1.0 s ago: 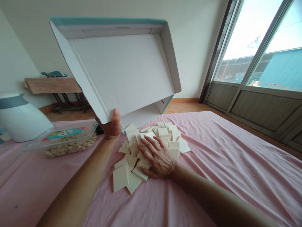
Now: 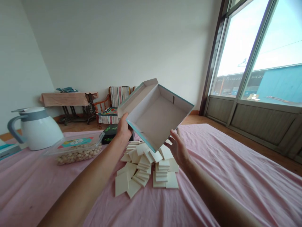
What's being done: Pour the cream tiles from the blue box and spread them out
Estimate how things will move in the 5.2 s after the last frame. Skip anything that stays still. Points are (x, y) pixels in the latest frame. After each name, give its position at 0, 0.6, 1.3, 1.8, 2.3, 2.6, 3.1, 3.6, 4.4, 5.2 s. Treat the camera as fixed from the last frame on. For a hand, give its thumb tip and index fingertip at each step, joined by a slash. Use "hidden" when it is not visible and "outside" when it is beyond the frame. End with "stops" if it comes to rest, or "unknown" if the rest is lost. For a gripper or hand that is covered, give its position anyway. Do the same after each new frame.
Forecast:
light blue cardboard box: (156, 115) (178, 123) (201, 124) (198, 126) (196, 129) stops
pile of cream tiles: (148, 164) (148, 164) (148, 164) (148, 164) (148, 164) (150, 160) (149, 162) (141, 164) (140, 164) (142, 164)
left hand: (129, 113)/(130, 111) (148, 133)/(150, 120) (118, 160)/(119, 156) (118, 160)/(119, 157) (121, 163)/(122, 157) (135, 185)/(131, 156) (133, 182)/(128, 153) (126, 178)/(123, 155) (111, 159)/(110, 152) (112, 162)/(112, 155)
right hand: (172, 131)/(171, 125) (188, 128)/(185, 131) (204, 121)/(201, 125) (203, 125)/(199, 129) unknown

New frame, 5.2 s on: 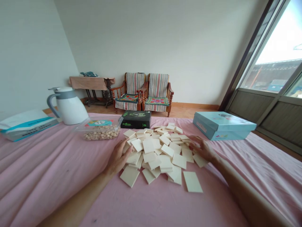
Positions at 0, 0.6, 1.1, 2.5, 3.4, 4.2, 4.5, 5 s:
clear plastic container of wooden pieces: (100, 129) (100, 129) (99, 129) (93, 139) (95, 141) (94, 145) (97, 148) (97, 149)
left hand: (131, 146)/(130, 139) (120, 142)/(122, 133) (111, 134)/(114, 130) (111, 143)/(108, 146) (105, 154)/(104, 147) (111, 157)/(112, 151) (77, 153)/(80, 145) (81, 161)/(87, 156)
right hand: (190, 144)/(188, 138) (193, 139)/(191, 137) (192, 141)/(191, 139) (193, 139)/(192, 136) (113, 146)/(113, 146) (116, 152)/(114, 148) (119, 152)/(117, 149) (118, 148)/(121, 151)

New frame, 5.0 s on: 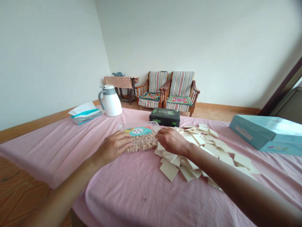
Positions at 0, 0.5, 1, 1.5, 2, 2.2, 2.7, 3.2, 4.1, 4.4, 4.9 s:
left hand: (131, 144)/(134, 142) (141, 143)/(140, 144) (147, 141)/(142, 142) (154, 140)/(153, 142) (153, 141)/(151, 143) (150, 141)/(151, 142) (146, 139)/(147, 141) (159, 143)/(160, 144) (152, 146)/(155, 147) stops
right hand: (159, 139)/(160, 143) (157, 138)/(156, 139) (158, 137)/(156, 137) (156, 140)/(155, 139) (166, 137)/(163, 133) (167, 141)/(164, 140) unknown

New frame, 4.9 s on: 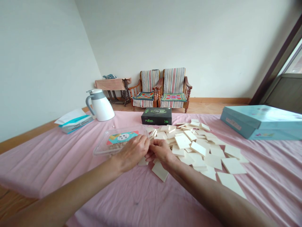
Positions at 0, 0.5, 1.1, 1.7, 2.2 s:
left hand: (143, 147)/(146, 149) (137, 148)/(138, 152) (140, 147)/(140, 150) (136, 152)/(140, 150) (139, 150)/(139, 150)

